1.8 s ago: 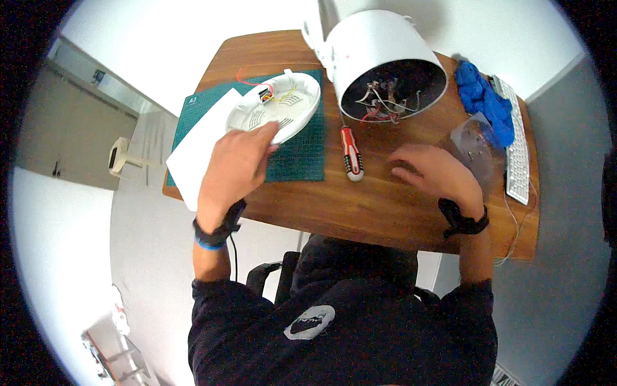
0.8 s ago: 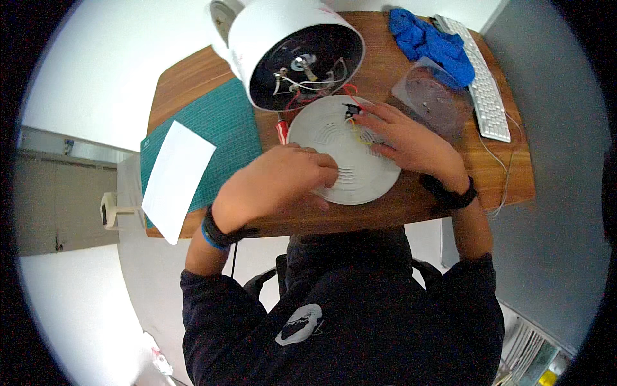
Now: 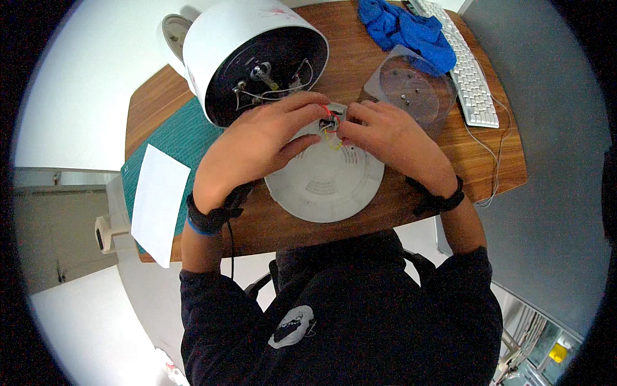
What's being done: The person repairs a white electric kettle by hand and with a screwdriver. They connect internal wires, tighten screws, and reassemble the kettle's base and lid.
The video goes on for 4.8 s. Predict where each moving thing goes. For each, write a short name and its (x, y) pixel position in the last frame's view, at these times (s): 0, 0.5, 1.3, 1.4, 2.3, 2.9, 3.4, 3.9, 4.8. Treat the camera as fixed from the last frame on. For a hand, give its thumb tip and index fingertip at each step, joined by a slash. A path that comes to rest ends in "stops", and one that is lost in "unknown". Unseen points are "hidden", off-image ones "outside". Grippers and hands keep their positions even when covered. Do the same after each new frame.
round white plastic base cover: (324, 166) (324, 166) (320, 161) (311, 162) (266, 81) (276, 72) (264, 73) (280, 71) (275, 62)
white electric cooker body with lid: (254, 60) (254, 60) (254, 60) (254, 60) (237, 43) (244, 35) stops
left hand: (314, 140)/(328, 114) (294, 156)/(302, 136) (281, 120)/(283, 108) (259, 103)/(263, 88) (210, 59)/(235, 28) (262, 85)/(239, 16) (263, 105)/(237, 17) (245, 119)/(236, 31) (255, 96)/(227, 12)
right hand: (354, 142)/(344, 128) (341, 133)/(346, 116) (385, 191)/(371, 182) (381, 192)/(366, 180) (301, 62)/(298, 16) (315, 45)/outside (275, 100)/(305, 6) (288, 93)/(322, 11) (270, 88)/(300, 5)

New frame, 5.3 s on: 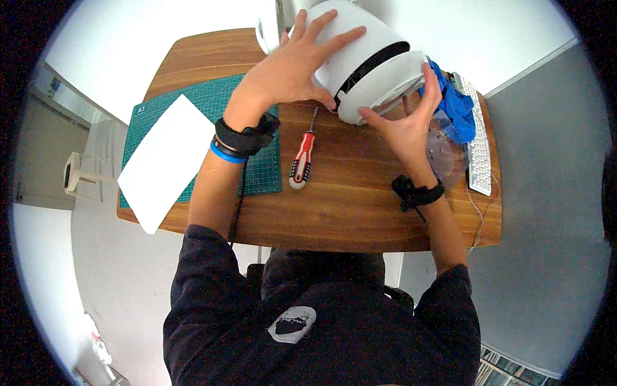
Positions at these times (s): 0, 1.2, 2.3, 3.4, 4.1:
left hand: (330, 95)/(367, 31) (341, 97)/(366, 23) (356, 108)/(362, 28) (351, 112)/(363, 29) (352, 100)/(364, 28)
right hand: (358, 113)/(427, 66) (376, 101)/(423, 55) (384, 98)/(411, 51) (416, 82)/(422, 54) (397, 85)/(409, 34)

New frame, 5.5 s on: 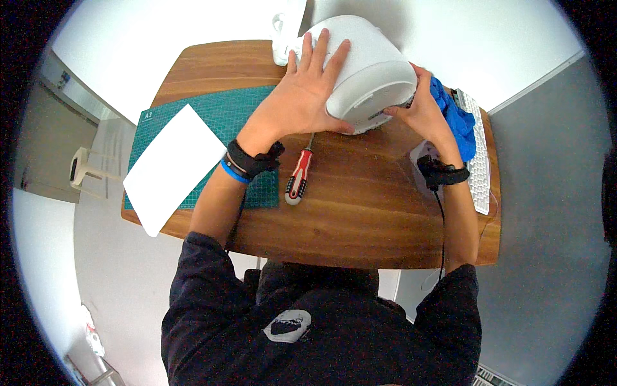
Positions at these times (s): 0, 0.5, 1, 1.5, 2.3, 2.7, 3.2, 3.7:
round white plastic base cover: (373, 97) (373, 97) (372, 99) (360, 105) (353, 108) (349, 121) (355, 148) (370, 140)
white electric cooker body with lid: (355, 60) (352, 60) (356, 61) (345, 65) (340, 67) (339, 69) (365, 88) (386, 89)
left hand: (347, 123)/(349, 42) (343, 116)/(345, 41) (338, 116)/(346, 40) (322, 60)/(292, 7) (317, 68)/(290, 27) (310, 84)/(292, 27) (329, 109)/(334, 25) (353, 107)/(378, 64)
right hand: (385, 109)/(409, 65) (385, 107)/(398, 48) (384, 110)/(402, 51) (384, 114)/(394, 56) (375, 117)/(391, 64) (376, 122)/(385, 77) (390, 152)/(416, 107) (402, 142)/(434, 116)

